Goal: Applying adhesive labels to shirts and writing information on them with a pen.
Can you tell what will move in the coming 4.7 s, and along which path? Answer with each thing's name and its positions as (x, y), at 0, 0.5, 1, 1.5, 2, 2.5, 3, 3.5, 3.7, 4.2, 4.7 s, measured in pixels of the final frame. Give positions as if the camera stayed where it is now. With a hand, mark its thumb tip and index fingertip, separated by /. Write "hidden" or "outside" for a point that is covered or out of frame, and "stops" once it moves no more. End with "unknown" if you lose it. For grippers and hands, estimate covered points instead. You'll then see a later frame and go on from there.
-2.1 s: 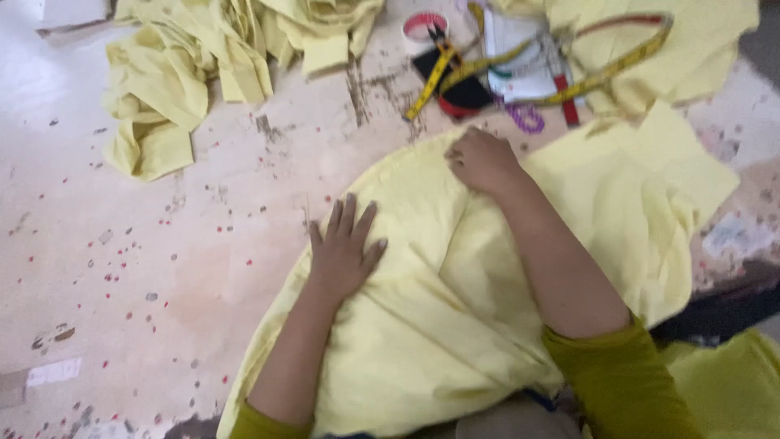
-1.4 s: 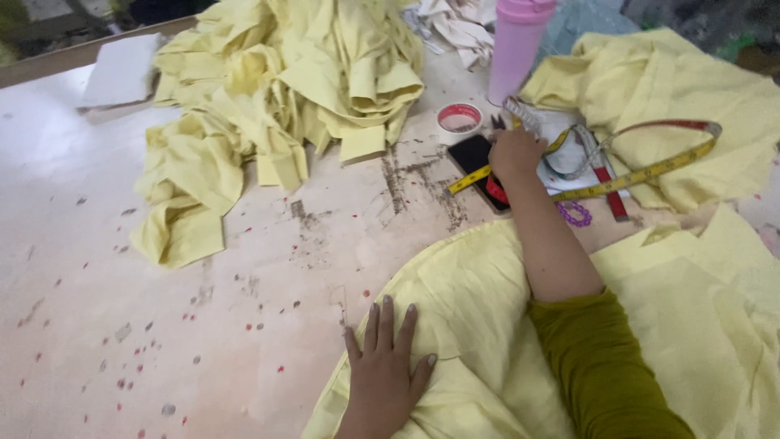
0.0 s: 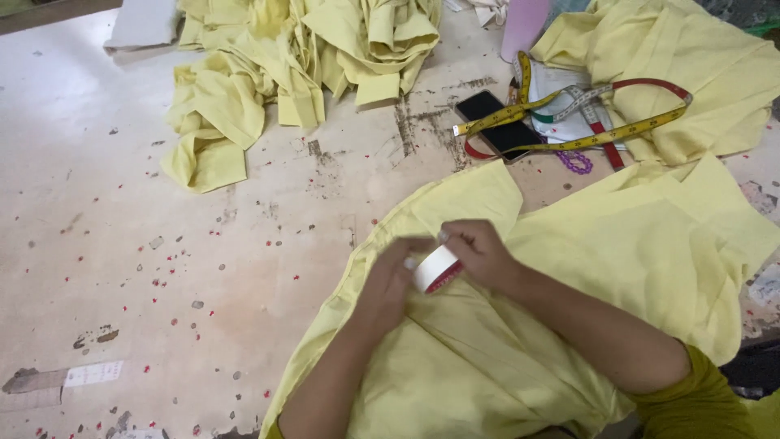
white tape roll with red core: (438, 270) (441, 266) (443, 274) (441, 275) (448, 272) (447, 274) (458, 262) (453, 257) (450, 275) stops
left hand: (408, 264)/(432, 242) (437, 259)/(446, 281) (443, 266)/(448, 290) (430, 276)/(442, 291) (443, 267)/(446, 291) (444, 265)/(439, 290) (438, 271)/(455, 281) (440, 262)/(447, 285) (450, 271)/(449, 294) (448, 266)/(441, 290) (447, 267)/(450, 288)
right hand: (442, 236)/(445, 254) (443, 234)/(442, 256) (444, 251)/(447, 261) (447, 250)/(459, 261) (454, 247)/(460, 259) (450, 247)/(463, 262) (466, 220)/(459, 250) (469, 212)/(451, 229) (451, 246)/(459, 265) stops

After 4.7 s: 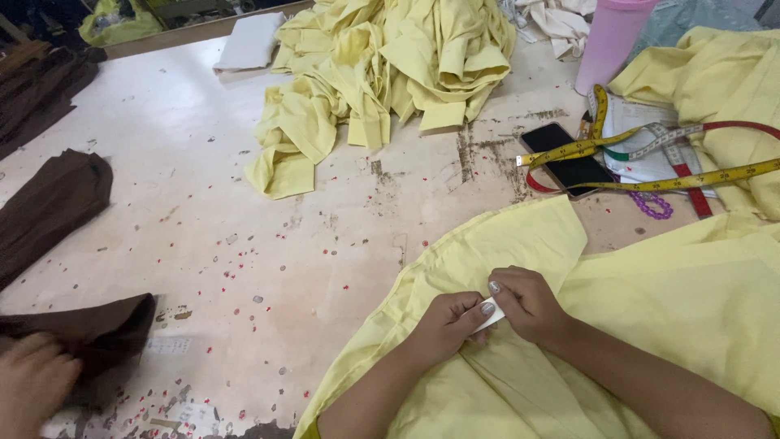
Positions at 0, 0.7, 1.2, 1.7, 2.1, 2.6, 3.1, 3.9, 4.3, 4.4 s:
white tape roll with red core: (490, 313) (490, 291) (499, 306) (512, 291) (513, 285) (512, 287) (505, 282) (497, 274) (482, 295) (483, 293)
left hand: (491, 306)/(492, 328) (485, 296)/(493, 304) (488, 307)/(497, 316) (485, 300)/(502, 300) (480, 298)/(500, 288) (487, 300)/(501, 303) (476, 298)/(487, 301) (480, 289)/(493, 292) stops
right hand: (493, 282)/(510, 304) (508, 253)/(489, 260) (516, 269)/(510, 294) (529, 245)/(530, 275) (536, 240)/(539, 266) (532, 240)/(535, 266) (519, 238)/(513, 250) (696, 141)/(726, 105) (480, 271)/(469, 260) (471, 287)/(469, 273)

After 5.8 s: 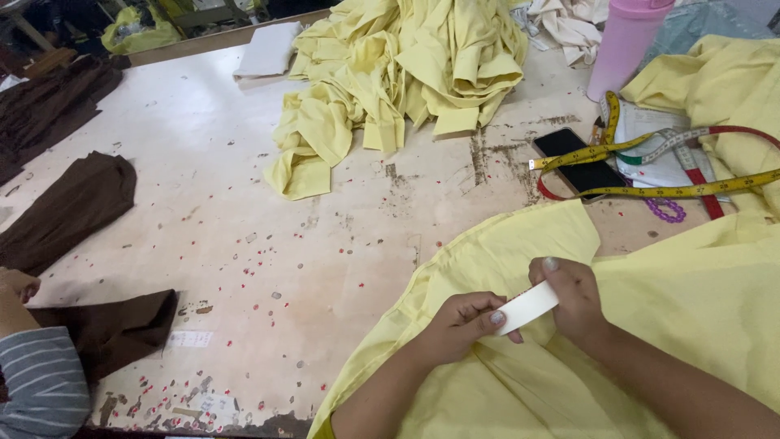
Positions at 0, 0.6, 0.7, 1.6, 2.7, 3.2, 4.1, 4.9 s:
white tape roll with red core: (524, 309) (508, 306) (505, 315) (511, 296) (510, 315) (511, 318) (483, 278) (481, 274)
left hand: (503, 316)/(517, 318) (498, 301)/(506, 313) (503, 308)/(510, 316) (495, 301)/(510, 303) (487, 332)/(507, 341) (489, 333)/(514, 347) (497, 314)/(495, 307) (487, 304)/(489, 297)
right hand: (549, 259)/(541, 295) (525, 274)/(509, 257) (509, 293)/(508, 303) (529, 256)/(502, 268) (532, 275)/(529, 308) (534, 279)/(528, 309) (503, 284)/(504, 268) (497, 284)/(499, 279)

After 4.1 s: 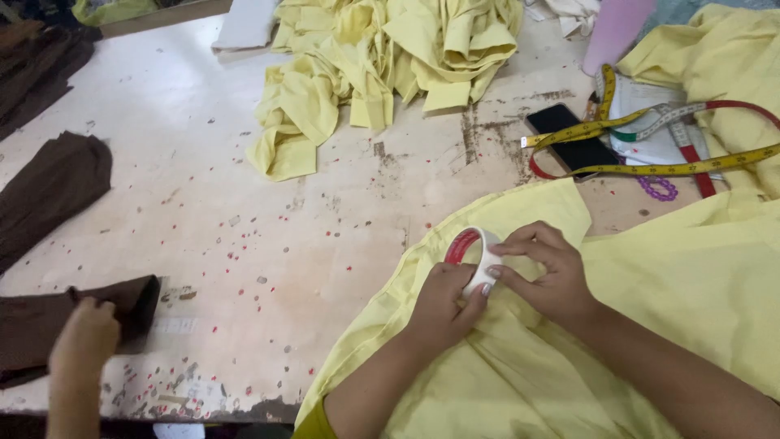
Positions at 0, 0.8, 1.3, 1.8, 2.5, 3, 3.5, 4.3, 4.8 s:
white tape roll with red core: (473, 259) (468, 255) (474, 271) (444, 250) (448, 254) (365, 217) (353, 225) stops
pale yellow shirt: (561, 323) (561, 323) (561, 323) (561, 323) (561, 323) (561, 323) (561, 323) (539, 308) (559, 315)
white adhesive tape strip: hidden hidden hidden (482, 269) (481, 278) (629, 161) (582, 155) (678, 127) (582, 168)
left hand: (487, 294)/(486, 288) (477, 285)/(479, 277) (493, 304)/(482, 312) (465, 276)/(460, 283) (465, 287)/(461, 285) (376, 228)/(393, 230) (400, 239)/(394, 225) (418, 247)/(426, 242) (458, 284)/(450, 235)
right hand: (494, 264)/(494, 248) (487, 265)/(490, 259) (496, 256)/(497, 260) (479, 285)/(495, 272) (491, 271)/(497, 273) (646, 161)/(653, 166) (559, 207)/(587, 156) (641, 158)/(676, 130) (481, 266)/(492, 206)

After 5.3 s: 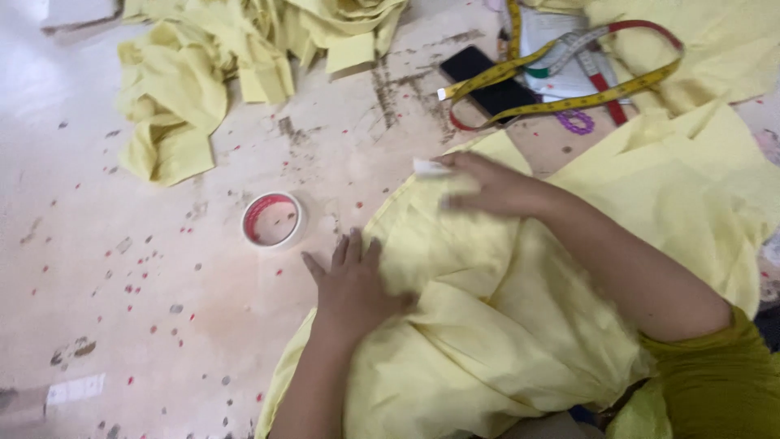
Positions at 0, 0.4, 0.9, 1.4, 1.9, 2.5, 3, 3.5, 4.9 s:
pale yellow shirt: (500, 287) (500, 287) (500, 287) (500, 287) (500, 287) (500, 287) (500, 287) (494, 286) (482, 243)
white adhesive tape strip: (429, 167) (411, 219) (414, 231) (420, 225) (413, 230) stops
left hand: (416, 300)/(377, 241) (430, 290)/(420, 236) (438, 298)/(397, 242) (440, 305)/(432, 233) (444, 310)/(436, 249) (400, 275)/(407, 237) (401, 277)/(407, 234) (373, 258)/(371, 227) (381, 255)/(365, 252)
right hand: (443, 206)/(438, 162) (404, 228)/(407, 224) (407, 224)/(416, 225) (421, 222)/(418, 229) (412, 227)/(415, 194) (383, 243)/(379, 189) (382, 207)/(389, 142) (450, 143)/(441, 120) (485, 152)/(488, 138)

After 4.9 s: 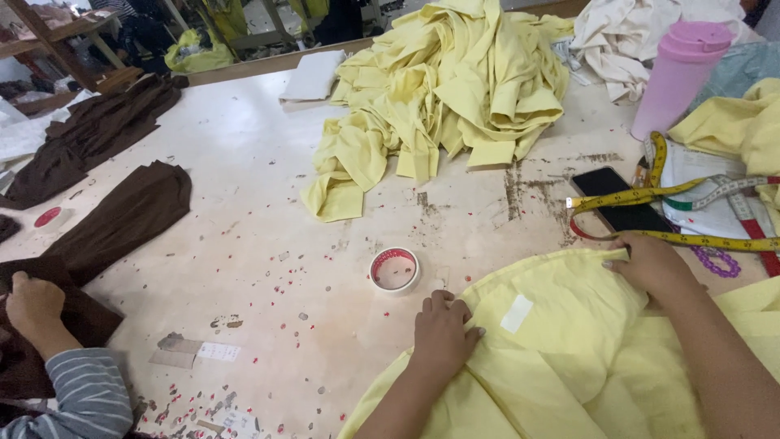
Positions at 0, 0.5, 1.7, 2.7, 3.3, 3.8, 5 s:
pale yellow shirt: (585, 354) (585, 362) (593, 351) (588, 386) stops
white adhesive tape strip: (517, 313) (517, 313) (530, 265) (486, 294) stops
yellow and red measuring tape: (682, 201) (682, 201) (682, 201) (702, 203) (634, 197) stops
black smartphone: (619, 204) (619, 204) (619, 204) (619, 204) (584, 190) (591, 191) (591, 191)
purple bead loop: (717, 260) (717, 260) (717, 260) hidden (648, 234) (642, 240) (642, 240)
left hand: (480, 329)/(465, 321) (473, 323)/(463, 317) (476, 293)/(466, 283) (459, 316)/(463, 300) (478, 323)/(481, 299) (480, 323)/(485, 296) (540, 361)/(549, 320)
right hand: (605, 264)/(611, 251) (610, 243)/(613, 240) (655, 158)/(690, 153) (637, 235)/(667, 231) (687, 213)/(689, 225) (701, 243)/(679, 218) (614, 285)/(622, 252)

